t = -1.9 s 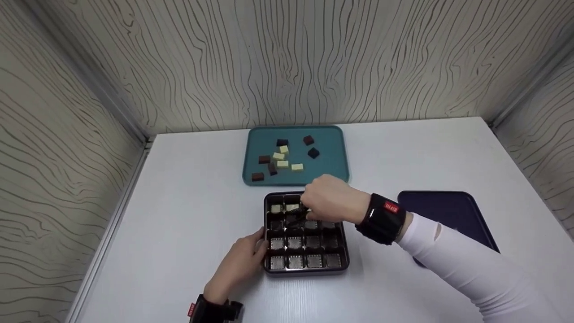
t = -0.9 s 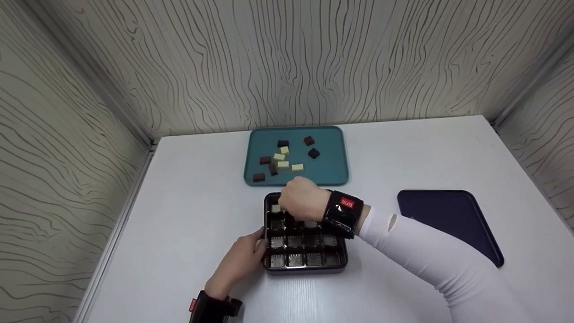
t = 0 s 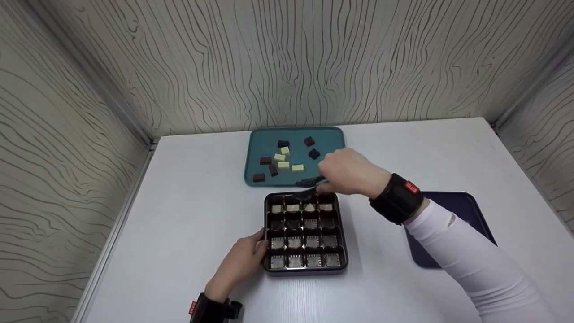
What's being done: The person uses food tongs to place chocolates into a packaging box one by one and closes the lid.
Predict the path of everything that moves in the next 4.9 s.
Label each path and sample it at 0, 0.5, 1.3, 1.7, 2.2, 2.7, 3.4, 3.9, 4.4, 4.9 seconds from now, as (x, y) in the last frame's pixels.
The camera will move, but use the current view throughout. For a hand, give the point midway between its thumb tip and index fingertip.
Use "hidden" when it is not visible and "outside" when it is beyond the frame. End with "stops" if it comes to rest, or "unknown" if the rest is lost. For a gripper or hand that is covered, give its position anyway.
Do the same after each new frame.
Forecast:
food tongs: (312, 186) (335, 157) (324, 153) (324, 153) (325, 168) (332, 204) (320, 214) (313, 211) stops
dark chocolate piece: (314, 153) (314, 153) (314, 153) (314, 152) (310, 167) (315, 209) (310, 221) stops
right hand: (333, 195) (352, 169) (338, 166) (339, 166) (347, 183) (357, 214) (345, 221) (334, 217) (329, 219) (332, 216)

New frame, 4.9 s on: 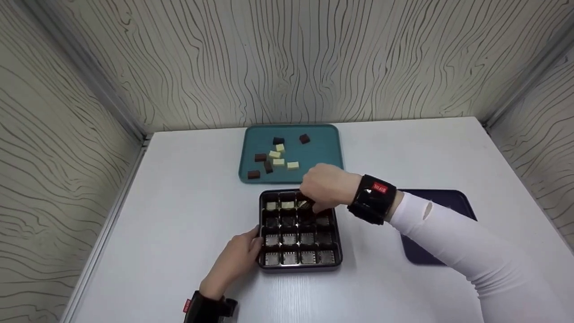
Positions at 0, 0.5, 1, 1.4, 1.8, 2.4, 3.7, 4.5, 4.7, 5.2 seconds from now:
food tongs: (306, 208) (329, 168) (323, 143) (312, 139) (311, 139) (313, 143) (319, 148) (335, 206) (334, 209) (326, 211)
brown chocolate piece: (304, 138) (304, 138) (304, 138) (304, 138) (302, 138) (303, 143) (307, 151) (320, 210) (321, 214) (320, 218)
right hand: (327, 213) (350, 181) (339, 155) (327, 152) (324, 152) (329, 153) (339, 157) (359, 215) (357, 217) (346, 216)

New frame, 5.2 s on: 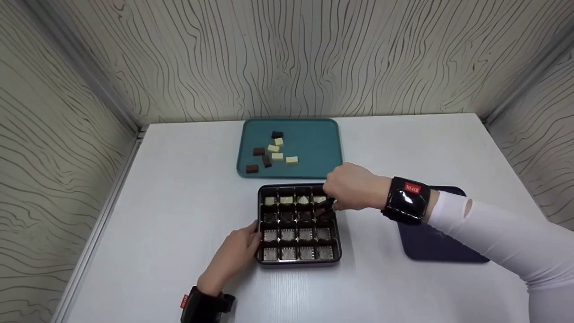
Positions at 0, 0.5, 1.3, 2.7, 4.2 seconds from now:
food tongs: (326, 206) (326, 207) (331, 179) (302, 154) (285, 214)
white chocolate piece: (291, 160) (291, 160) (291, 160) (289, 159) (271, 223)
right hand: (347, 212) (345, 213) (353, 191) (321, 162) (308, 220)

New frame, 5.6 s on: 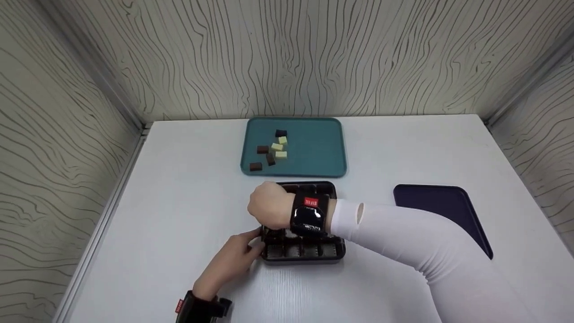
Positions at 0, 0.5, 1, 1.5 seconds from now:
food tongs: hidden (272, 221) (304, 166) (295, 150)

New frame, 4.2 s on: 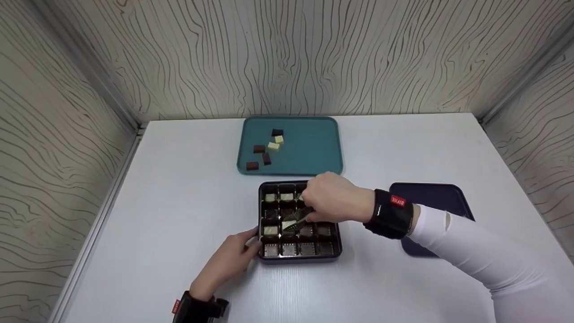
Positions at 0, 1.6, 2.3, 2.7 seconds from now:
food tongs: (299, 218) (288, 226) (304, 169) (293, 144)
right hand: (322, 223) (305, 223) (325, 182) (312, 155)

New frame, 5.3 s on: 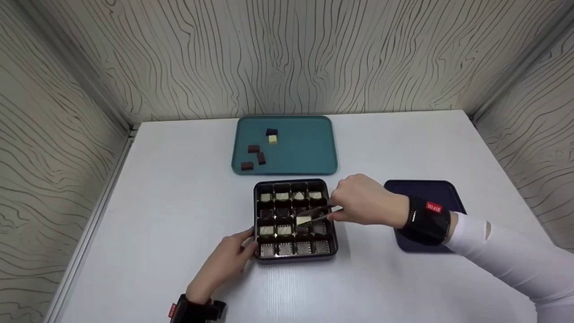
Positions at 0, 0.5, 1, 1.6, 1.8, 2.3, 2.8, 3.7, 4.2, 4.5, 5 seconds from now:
food tongs: (317, 214) (312, 219) (305, 221) (303, 222) (306, 220) (306, 159) (289, 136) (285, 136) (283, 135) (285, 137) (322, 181)
white chocolate piece: (272, 139) (272, 139) (272, 139) (272, 139) (272, 139) (272, 139) (272, 139) (272, 139) (270, 136) (266, 138) (300, 184)
right hand: (344, 223) (337, 226) (325, 223) (322, 224) (329, 221) (328, 174) (308, 147) (302, 144) (301, 145) (305, 149) (342, 193)

